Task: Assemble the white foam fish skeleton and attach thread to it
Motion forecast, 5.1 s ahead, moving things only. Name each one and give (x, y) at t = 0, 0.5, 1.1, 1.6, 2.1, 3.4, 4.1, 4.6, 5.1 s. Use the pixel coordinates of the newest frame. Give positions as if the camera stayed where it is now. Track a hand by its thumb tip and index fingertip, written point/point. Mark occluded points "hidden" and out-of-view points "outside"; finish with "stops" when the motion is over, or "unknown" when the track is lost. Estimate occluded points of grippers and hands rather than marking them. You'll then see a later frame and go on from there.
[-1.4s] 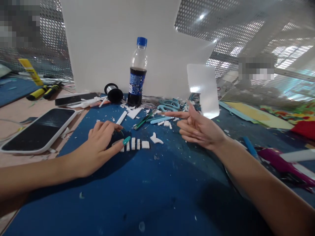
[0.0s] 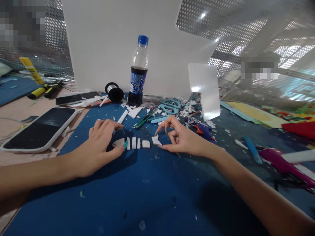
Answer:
left hand: (124, 143)/(122, 134) (123, 142)/(122, 133) (124, 144)/(123, 134) (125, 147)/(125, 133) (125, 145)/(124, 134) (127, 152)/(128, 136) (130, 149)/(128, 134) (138, 157)/(136, 132) (143, 155)/(148, 132)
right hand: (161, 145)/(167, 132) (160, 149)/(161, 133) (162, 147)/(167, 134) (160, 156)/(162, 146) (159, 148)/(163, 143) (160, 138)/(156, 145) (157, 130)/(162, 140) (153, 139)/(166, 135) (163, 130)/(174, 136)

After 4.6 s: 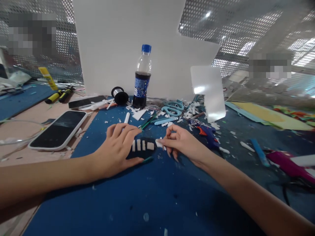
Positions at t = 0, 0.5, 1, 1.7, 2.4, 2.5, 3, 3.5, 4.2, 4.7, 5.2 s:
left hand: (141, 156)/(140, 133) (146, 155)/(151, 133) (144, 152)/(149, 133) (144, 151)/(148, 134) (146, 149)/(150, 134) (146, 148)/(150, 133) (146, 149)/(149, 133) (146, 148)/(155, 138) (148, 148)/(156, 142) stops
right hand: (155, 140)/(168, 136) (165, 132)/(175, 137) (158, 154)/(166, 144) (162, 144)/(162, 141) (162, 135)/(166, 136) (162, 135)/(166, 136) (165, 136)/(167, 134) (165, 137)/(166, 134) (165, 140)/(165, 135) stops

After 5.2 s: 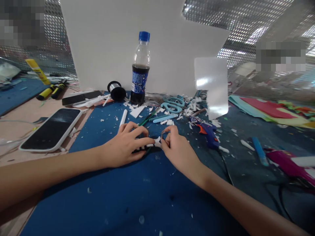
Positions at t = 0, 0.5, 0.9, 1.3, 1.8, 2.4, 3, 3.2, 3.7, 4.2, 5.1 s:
segmented white foam fish skeleton body: (139, 147) (139, 146) (138, 145) (139, 146) (140, 146) (140, 147) (140, 147) (139, 144) (138, 144) (135, 146) (133, 151)
left hand: (145, 149)/(154, 144) (144, 149)/(154, 136) (144, 149)/(149, 135) (143, 150)/(149, 141) (142, 148)/(149, 145) (141, 147)/(149, 146) (140, 147)/(149, 145) (142, 149)/(147, 138) (127, 139)/(136, 125) (126, 156)/(139, 137) (128, 171)/(140, 149)
right hand: (163, 139)/(164, 134) (164, 139)/(165, 131) (162, 147)/(158, 125) (163, 152)/(156, 129) (156, 152)/(161, 120) (148, 157)/(158, 124) (148, 157)/(158, 123) (150, 157)/(161, 120) (157, 142)/(158, 125) (159, 137)/(163, 141) (161, 152)/(158, 139)

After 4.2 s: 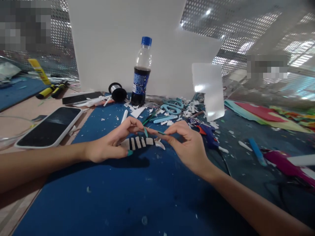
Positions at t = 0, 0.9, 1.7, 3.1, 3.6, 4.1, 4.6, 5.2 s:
left hand: (129, 152)/(142, 133) (131, 167)/(144, 143) (130, 163)/(146, 138) (131, 157)/(143, 135) (137, 147)/(134, 128) (138, 149)/(130, 131) (136, 150)/(132, 132) (134, 151)/(135, 133)
right hand: (161, 134)/(165, 139) (165, 147)/(160, 137) (156, 146)/(150, 143) (162, 133)/(156, 135) (168, 124)/(170, 131) (159, 151)/(154, 130) (157, 154)/(152, 132) (154, 151)/(151, 129)

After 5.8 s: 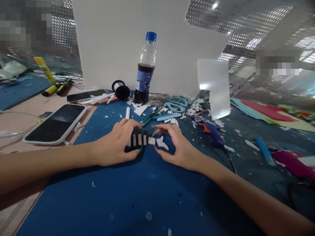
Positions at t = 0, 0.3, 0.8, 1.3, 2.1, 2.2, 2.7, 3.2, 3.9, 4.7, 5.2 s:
right hand: (159, 148)/(155, 129) (159, 146)/(158, 125) (155, 144)/(152, 128) (157, 144)/(153, 128) (161, 144)/(161, 122) (157, 150)/(155, 127) (157, 146)/(155, 127) (157, 146)/(154, 128) (163, 149)/(158, 127) (162, 146)/(159, 135) (162, 146)/(159, 138)

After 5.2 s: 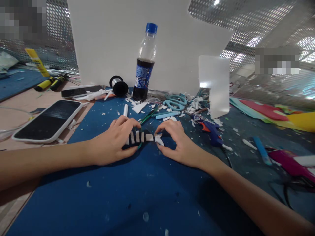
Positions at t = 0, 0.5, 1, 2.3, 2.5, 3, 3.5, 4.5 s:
right hand: (160, 144)/(157, 136) (160, 144)/(156, 122) (161, 144)/(158, 135) (161, 145)/(157, 135) (160, 145)/(154, 127) (160, 144)/(154, 124) stops

